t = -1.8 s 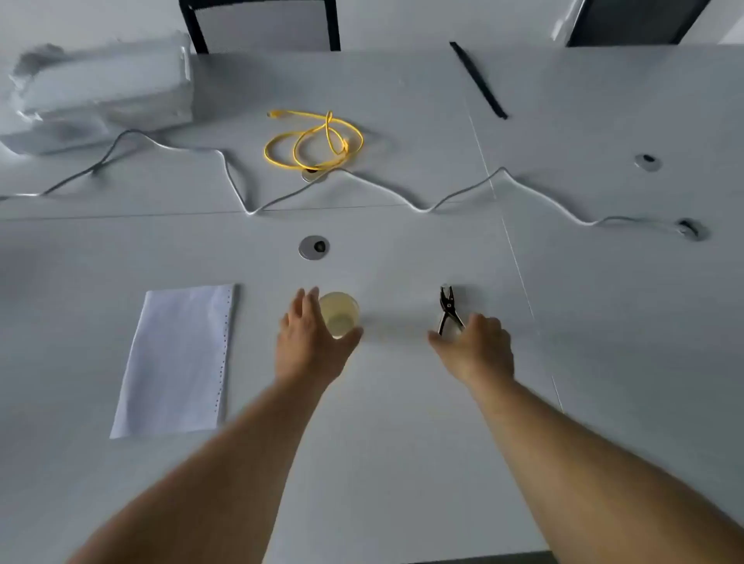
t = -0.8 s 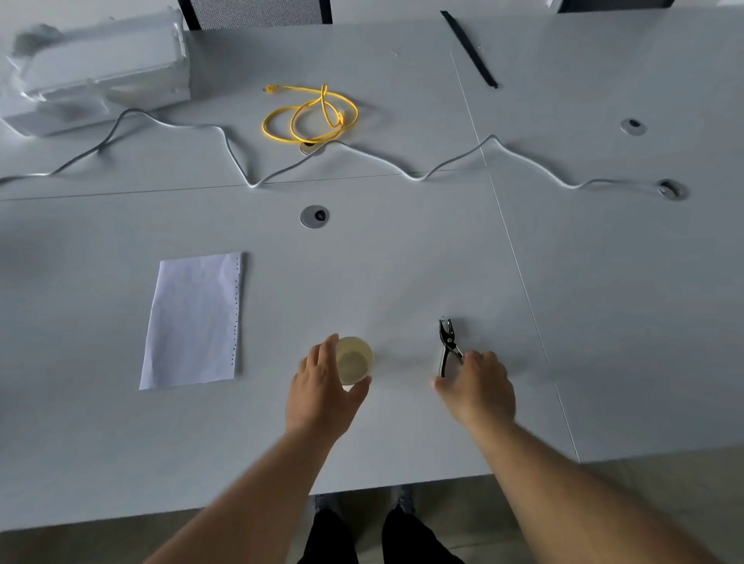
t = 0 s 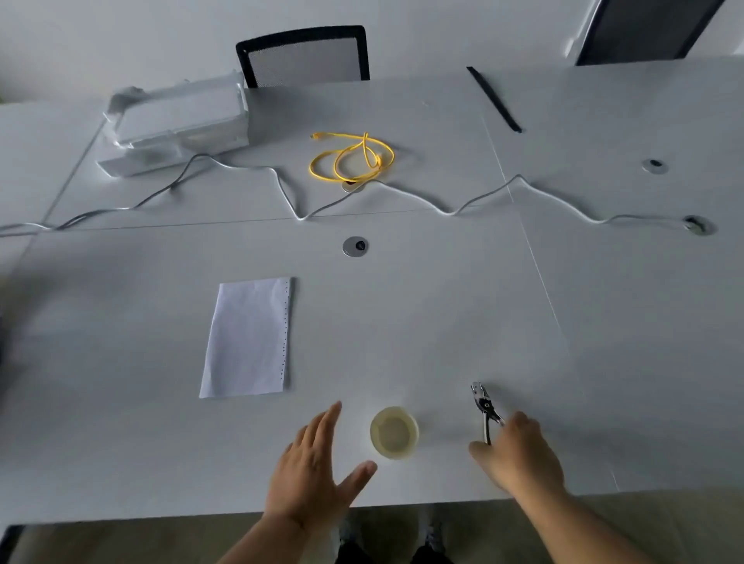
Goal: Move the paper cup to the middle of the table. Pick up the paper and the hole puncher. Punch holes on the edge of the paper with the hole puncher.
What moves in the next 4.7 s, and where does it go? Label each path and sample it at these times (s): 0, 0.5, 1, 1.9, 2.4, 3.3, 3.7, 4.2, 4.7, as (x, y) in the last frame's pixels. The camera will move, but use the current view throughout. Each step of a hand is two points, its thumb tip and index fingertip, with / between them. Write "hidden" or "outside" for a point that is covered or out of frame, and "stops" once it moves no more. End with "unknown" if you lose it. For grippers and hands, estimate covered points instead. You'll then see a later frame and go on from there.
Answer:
metal hole puncher: (486, 409) (441, 361) (415, 341) (424, 321) (432, 343) (432, 454) (431, 452) stops
white sheet of paper: (249, 337) (248, 334) (267, 329) (354, 295) (359, 290) (345, 335) (355, 337) (366, 343) (370, 344)
left hand: (371, 454)/(334, 393) (248, 373)/(232, 361) (240, 361)/(234, 371) (345, 368)/(353, 367) (353, 362)/(368, 395) (346, 425)/(365, 428) (352, 422)/(371, 424) (362, 423)/(385, 432) (365, 423)/(386, 433)
right hand: (479, 441)/(508, 434) (445, 381)/(456, 386) (422, 362)/(432, 368) (379, 367)/(375, 341) (427, 363)/(424, 373) (422, 464)/(429, 469) (419, 461)/(427, 468) (414, 460)/(431, 470) (416, 458)/(435, 467)

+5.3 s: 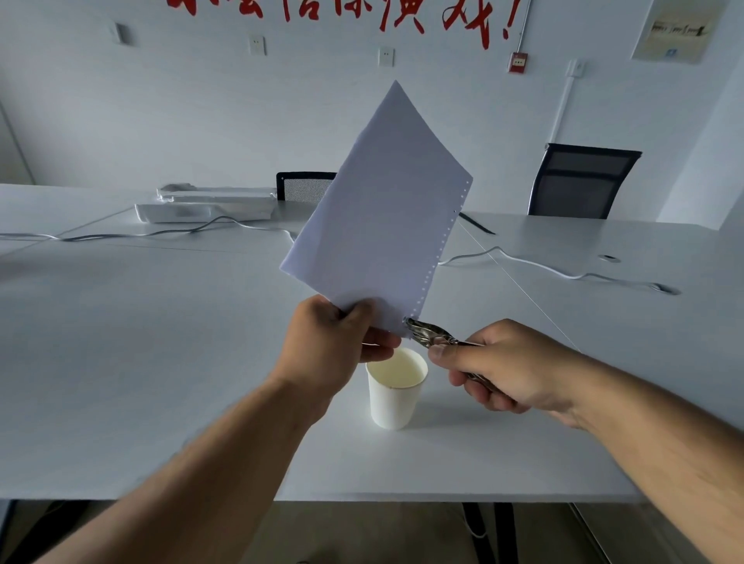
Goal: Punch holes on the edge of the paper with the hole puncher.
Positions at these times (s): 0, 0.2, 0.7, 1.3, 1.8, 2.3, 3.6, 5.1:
metal hole puncher: (443, 341) (439, 344) (435, 350) (446, 350) (440, 354) (438, 356) (444, 361) (414, 370)
white sheet of paper: (381, 217) (379, 223) (379, 230) (372, 226) (362, 226) (363, 225) (362, 229) (330, 254)
left hand: (366, 312)/(394, 317) (363, 315)/(388, 320) (354, 321)/(374, 323) (355, 320)/(375, 321) (349, 321)/(371, 322) (352, 323)/(373, 323) (351, 325)/(372, 324) (360, 347)/(377, 333)
right hand: (428, 347)/(453, 381) (424, 351)/(455, 385) (416, 357)/(462, 385) (434, 348)/(454, 388) (426, 353)/(449, 391) (423, 354)/(444, 391) (432, 350)/(452, 399) (420, 375)/(401, 419)

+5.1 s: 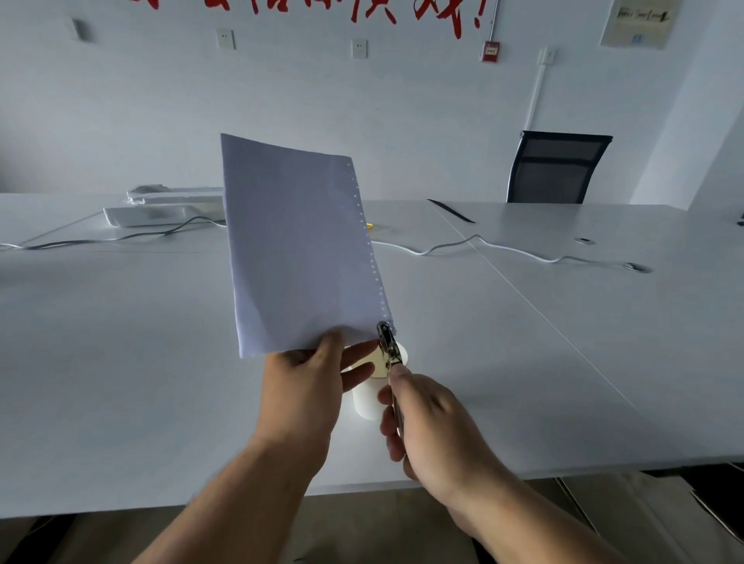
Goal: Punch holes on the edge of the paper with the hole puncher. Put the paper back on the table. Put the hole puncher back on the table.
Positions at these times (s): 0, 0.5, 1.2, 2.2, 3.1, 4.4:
metal hole puncher: (393, 359) (393, 361) (392, 365) (414, 354) (492, 338) (521, 367)
white sheet of paper: (302, 247) (299, 254) (295, 259) (280, 250) (196, 323) (191, 329)
left hand: (338, 339)/(354, 324) (340, 341)/(363, 328) (335, 344)/(350, 329) (294, 340)/(315, 321) (201, 344)/(200, 355) (322, 393)/(321, 385)
right hand: (399, 363)/(382, 408) (396, 363)/(376, 409) (400, 363)/(381, 409) (415, 365)/(432, 381) (492, 350)/(508, 362) (389, 410)/(410, 358)

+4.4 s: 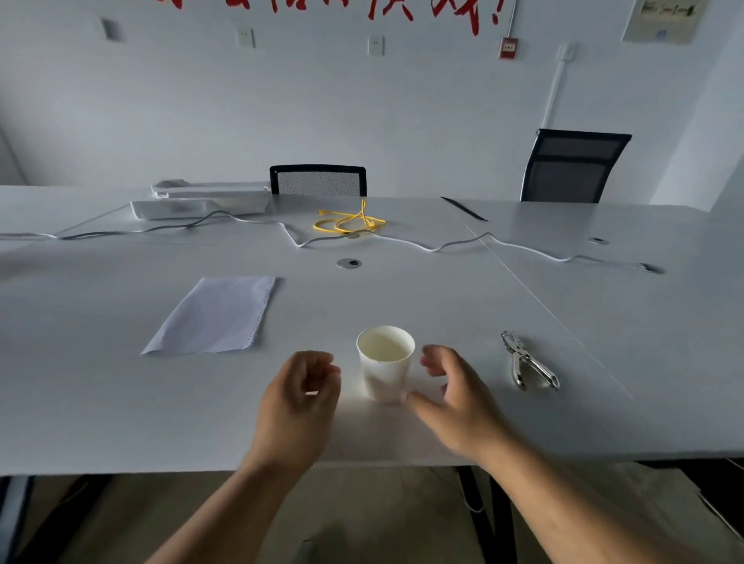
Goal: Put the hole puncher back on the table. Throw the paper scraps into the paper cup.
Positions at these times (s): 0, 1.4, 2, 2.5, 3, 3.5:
left hand: (336, 376)/(335, 369) (299, 413)/(356, 473) (288, 424)/(344, 468) (298, 426)/(358, 481) (323, 255)/(350, 274) (388, 312)/(389, 310)
right hand: (398, 394)/(418, 347) (338, 428)/(310, 412) (326, 499)/(291, 494) (332, 507)/(300, 511) (417, 378)/(412, 384) (420, 379)/(414, 383)

